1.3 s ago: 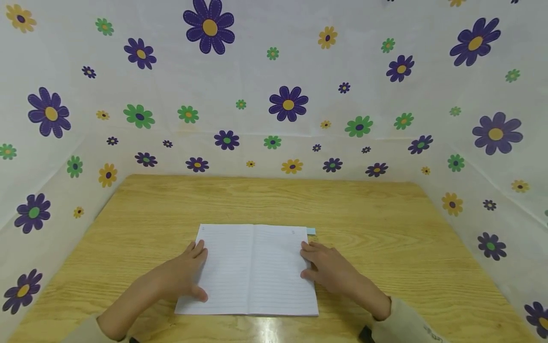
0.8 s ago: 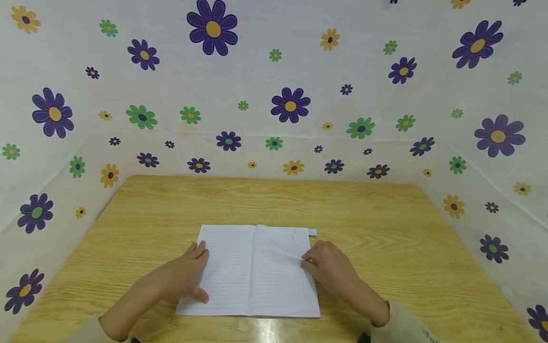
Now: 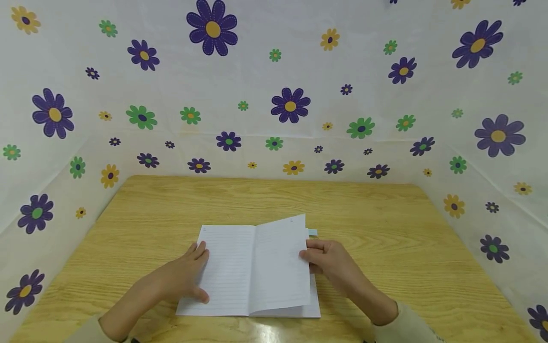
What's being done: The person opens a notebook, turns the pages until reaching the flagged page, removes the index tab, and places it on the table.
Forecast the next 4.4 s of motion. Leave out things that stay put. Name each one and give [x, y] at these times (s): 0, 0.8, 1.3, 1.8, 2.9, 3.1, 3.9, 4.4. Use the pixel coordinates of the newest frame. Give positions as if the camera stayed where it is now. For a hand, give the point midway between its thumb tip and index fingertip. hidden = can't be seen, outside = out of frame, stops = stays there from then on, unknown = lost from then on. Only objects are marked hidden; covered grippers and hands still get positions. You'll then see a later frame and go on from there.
right hand: [300, 247] [293, 236] [283, 238] [274, 239] [252, 257] [249, 259] [247, 269] [257, 266]

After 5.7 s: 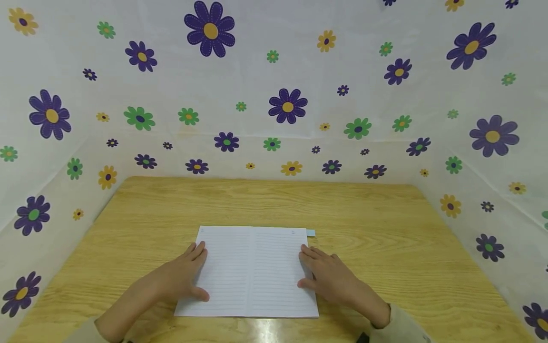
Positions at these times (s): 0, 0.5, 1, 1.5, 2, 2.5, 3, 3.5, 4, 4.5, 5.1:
right hand: [300, 267] [301, 267] [302, 272] [299, 264] [306, 245] [299, 250] [293, 248] [289, 240] [282, 243] [275, 244] [261, 254]

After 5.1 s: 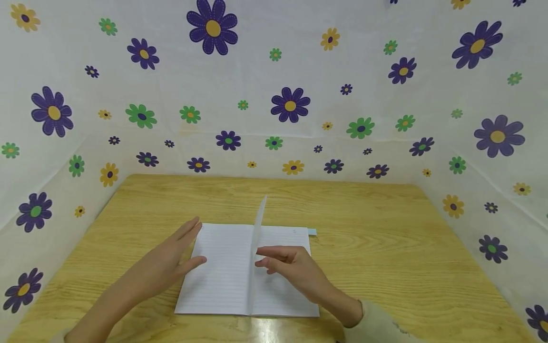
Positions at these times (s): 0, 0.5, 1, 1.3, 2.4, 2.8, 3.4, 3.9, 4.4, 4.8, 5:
left hand: [208, 237] [202, 231] [206, 235] [217, 251] unknown
right hand: [262, 254] [253, 260] [245, 269] [244, 271] [272, 270] [296, 267] [305, 264] [304, 267] [305, 273] stops

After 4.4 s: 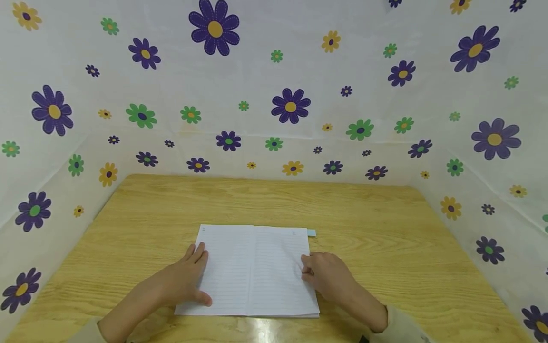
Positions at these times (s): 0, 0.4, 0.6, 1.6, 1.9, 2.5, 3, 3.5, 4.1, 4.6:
right hand: [305, 273] [303, 273] [302, 272] [301, 266] [305, 246] [295, 253] [294, 249] [288, 242] [278, 243] [264, 249]

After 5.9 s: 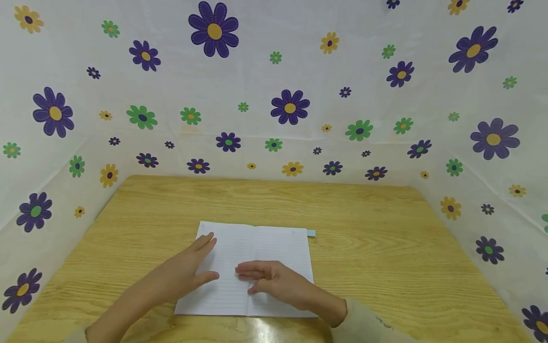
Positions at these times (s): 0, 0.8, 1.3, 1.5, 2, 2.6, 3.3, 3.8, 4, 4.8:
left hand: [221, 253] [219, 273] stops
right hand: [246, 273] [259, 267] [284, 261] [293, 262] [302, 266] [302, 270] [301, 266] [304, 246] [300, 247] [292, 243]

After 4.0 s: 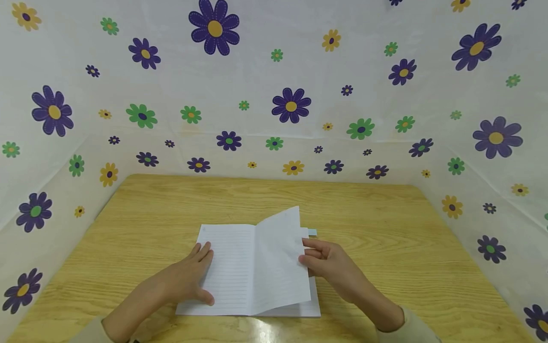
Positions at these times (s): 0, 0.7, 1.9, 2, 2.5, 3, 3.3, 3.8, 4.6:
right hand: [302, 247] [293, 243] [276, 243] [272, 245] [258, 252] [251, 255] [249, 255] [250, 255] [272, 250]

